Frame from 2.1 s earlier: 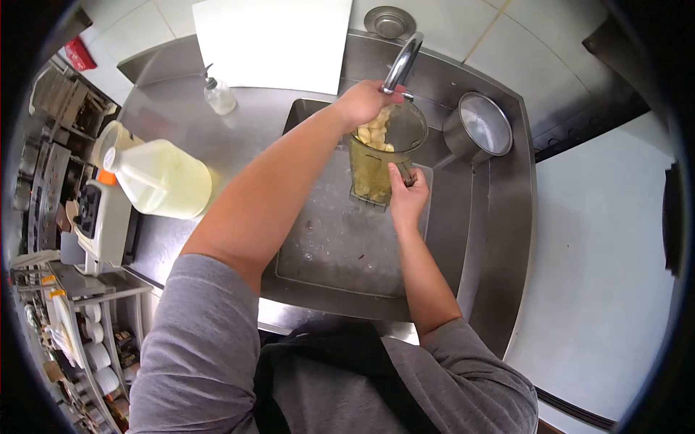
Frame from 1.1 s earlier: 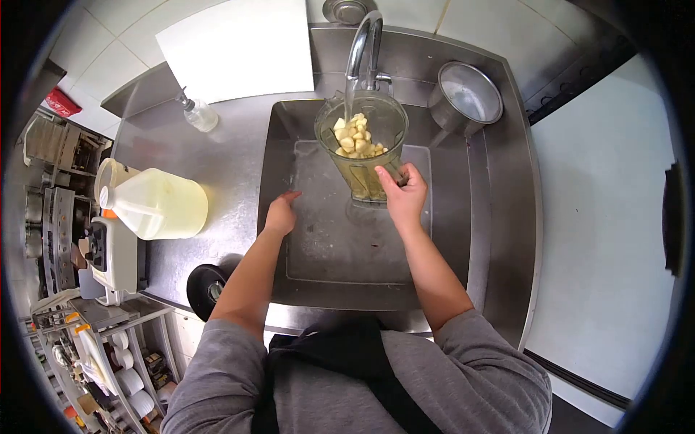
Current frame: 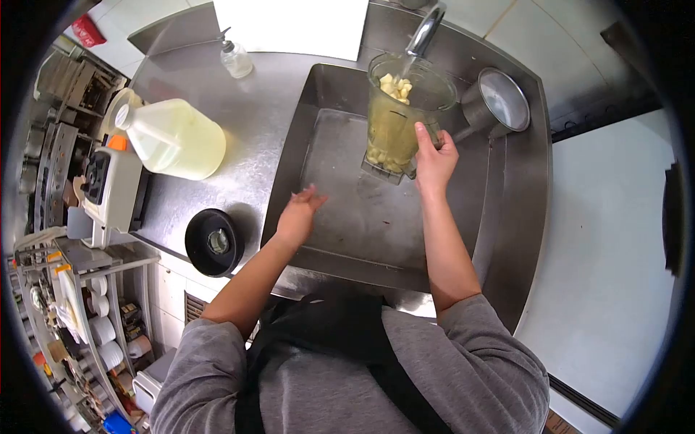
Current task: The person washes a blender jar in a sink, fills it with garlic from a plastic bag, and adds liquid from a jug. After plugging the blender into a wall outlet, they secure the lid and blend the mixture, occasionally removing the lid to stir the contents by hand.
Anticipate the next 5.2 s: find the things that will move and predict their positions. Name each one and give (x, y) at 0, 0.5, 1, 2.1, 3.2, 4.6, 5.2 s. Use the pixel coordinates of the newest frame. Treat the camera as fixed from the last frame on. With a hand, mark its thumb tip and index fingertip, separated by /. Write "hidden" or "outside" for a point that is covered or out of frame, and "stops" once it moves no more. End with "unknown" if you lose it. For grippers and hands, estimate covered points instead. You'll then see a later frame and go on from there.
clear blender jar with garlic: (400, 117) (395, 105) (388, 117) (388, 114) (378, 120) (236, 109) (214, 108)
left hand: (315, 210)/(322, 195) (291, 250)/(302, 231) (294, 255)/(294, 239) (299, 261)/(296, 249) (295, 261)/(294, 249) (299, 269)/(289, 272) (301, 267)/(292, 269)
right hand: (419, 125)/(424, 136) (415, 114)/(414, 116) (412, 113)/(413, 123) (427, 139)/(416, 148) (421, 139)/(410, 149) (275, 127)/(268, 148) (402, 91)/(407, 90)

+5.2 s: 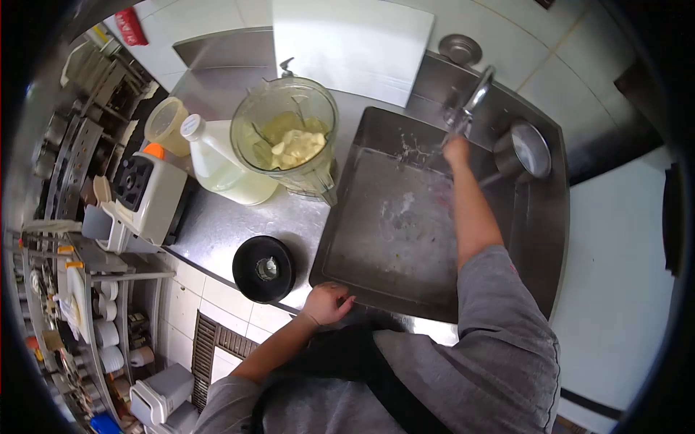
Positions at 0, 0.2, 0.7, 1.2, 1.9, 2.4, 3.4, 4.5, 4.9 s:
clear blender jar with garlic: (290, 139) (290, 139) (290, 139) (285, 153) (121, 299) (60, 273) (76, 167) (73, 181) (73, 181)
black blender lid: (264, 269) (264, 269) (264, 269) (264, 269) (264, 269) (264, 269) (217, 280) (74, 200) (25, 170)
left hand: (352, 298)/(343, 300) (352, 299)/(341, 300) (340, 255)/(326, 233) (290, 197)/(297, 206) (101, 333)/(114, 333) (44, 302)/(48, 300) (56, 172)/(62, 182) (42, 189)/(41, 184) unknown
right hand: (444, 139)/(447, 138) (461, 130)/(468, 127) (436, 229)/(428, 232) (420, 277)/(420, 269) (415, 281)/(420, 275) (301, 266)/(306, 265) (219, 312)/(228, 277) (61, 255)/(78, 206) unknown

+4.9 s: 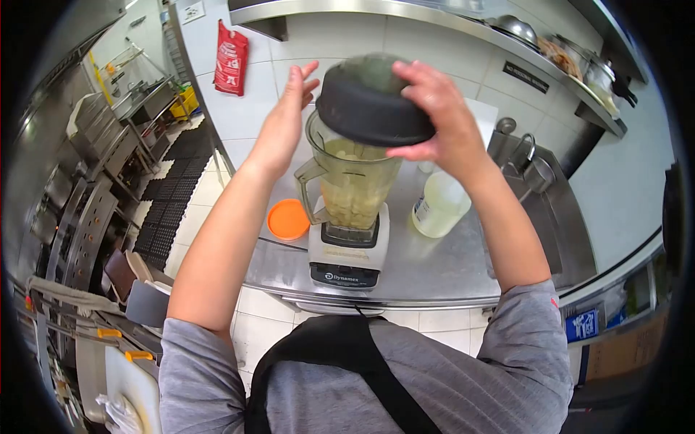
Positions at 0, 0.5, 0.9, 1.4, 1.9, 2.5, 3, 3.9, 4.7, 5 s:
black blender lid: (375, 101) (357, 118) (355, 118) (358, 118) (361, 118) (363, 118) (362, 121) (365, 120) (362, 114) (362, 114)
left hand: (292, 73)/(317, 70) (314, 95)/(330, 85) (352, 153)/(337, 82) (354, 146)/(342, 79) (343, 111)/(342, 81) (333, 103)/(341, 84) (340, 89)/(336, 87) (383, 153)/(381, 103) (237, 359)/(216, 340) (251, 399)/(237, 393)
right hand: (394, 156)/(407, 94) (376, 152)/(373, 107) (392, 141)/(376, 107) (393, 138)/(380, 110) (382, 142)/(380, 110) (440, 99)/(406, 98) (430, 95)/(397, 97) (409, 108)/(400, 114) (363, 286)/(357, 296) (332, 349)/(329, 343)

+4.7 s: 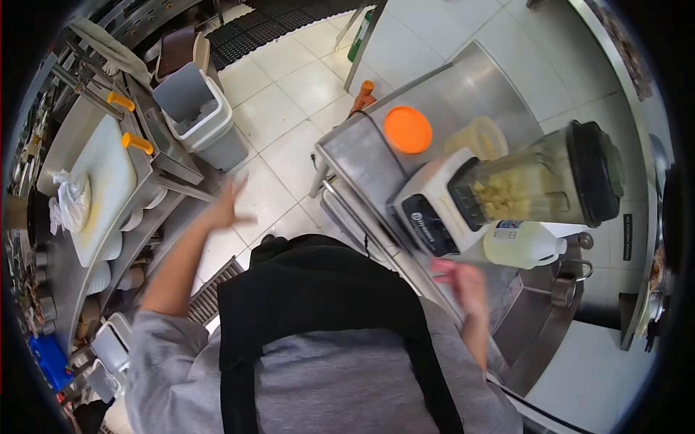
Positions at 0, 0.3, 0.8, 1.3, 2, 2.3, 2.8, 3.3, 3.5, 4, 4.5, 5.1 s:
black power cord with plug: (380, 136) (380, 136) (380, 136) (319, 131) (321, 38) (329, 11) outside outside outside outside outside outside
left hand: (253, 217)/(243, 181) (222, 257)/(209, 240) (206, 218)/(201, 207) (225, 89)/(223, 85) (306, 8)/(313, 11) outside outside outside outside outside outside outside
right hand: (463, 266)/(441, 264) (334, 266)/(333, 257) (278, 164)/(282, 166) (331, 132)/(336, 133) (349, 68)/(347, 69) outside/(370, 2) outside (338, 15)/(339, 17) (321, 34)/(320, 38) (318, 12)/(313, 19) outside/(332, 0) outside

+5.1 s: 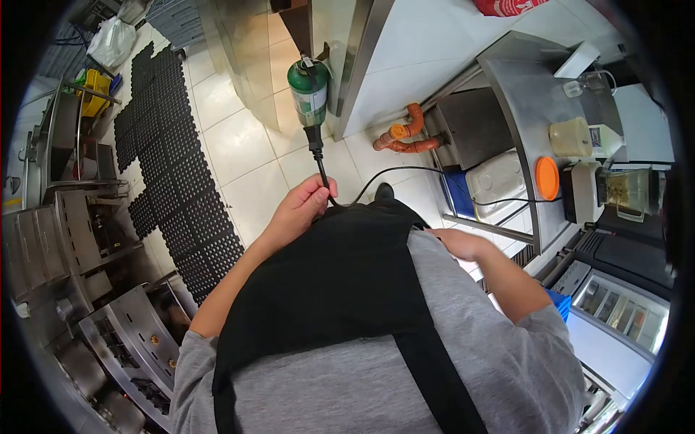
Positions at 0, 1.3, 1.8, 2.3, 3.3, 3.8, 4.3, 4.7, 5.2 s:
black power cord with plug: (347, 203) (454, 160) (541, 75) (531, 40) (537, 62) (540, 64) (542, 60) (546, 69) (547, 73)
left hand: (325, 187)/(333, 194) (276, 250)/(267, 239) (277, 225)/(266, 215) (279, 222)/(268, 213) (274, 230)/(264, 222) (272, 237)/(262, 230) (268, 241)/(259, 235) (266, 244)/(259, 239) (263, 237)/(257, 230)
right hand: (423, 231)/(411, 232) (585, 81)/(559, 100) unknown

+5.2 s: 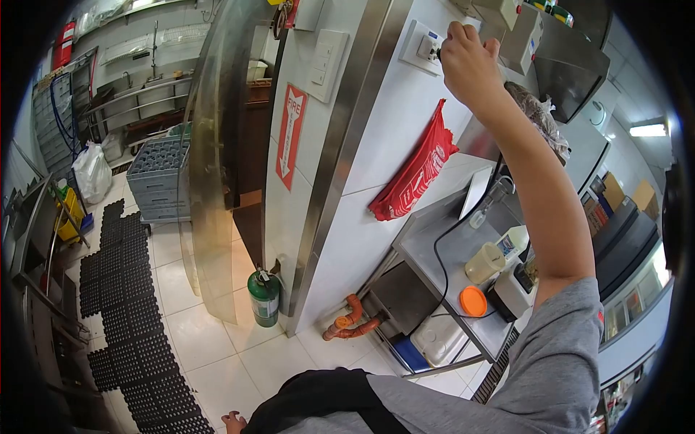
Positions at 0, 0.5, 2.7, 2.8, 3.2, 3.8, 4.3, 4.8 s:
black power cord with plug: (443, 234) (432, 237) (463, 317) stops
left hand: (242, 417)/(235, 411) (253, 413)/(245, 408) (324, 389)/(317, 387) (416, 360)/(403, 362) (594, 231)/(594, 221) (584, 236)/(581, 228) (583, 230)/(576, 221) (579, 231)/(573, 228)
right hand: (454, 60)/(453, 54) (431, 51)/(432, 44) (463, 405)/(466, 404) (476, 394)/(479, 393) (503, 368)/(502, 367) (507, 364)/(504, 365) (534, 306)/(528, 309) (542, 297)/(536, 299)

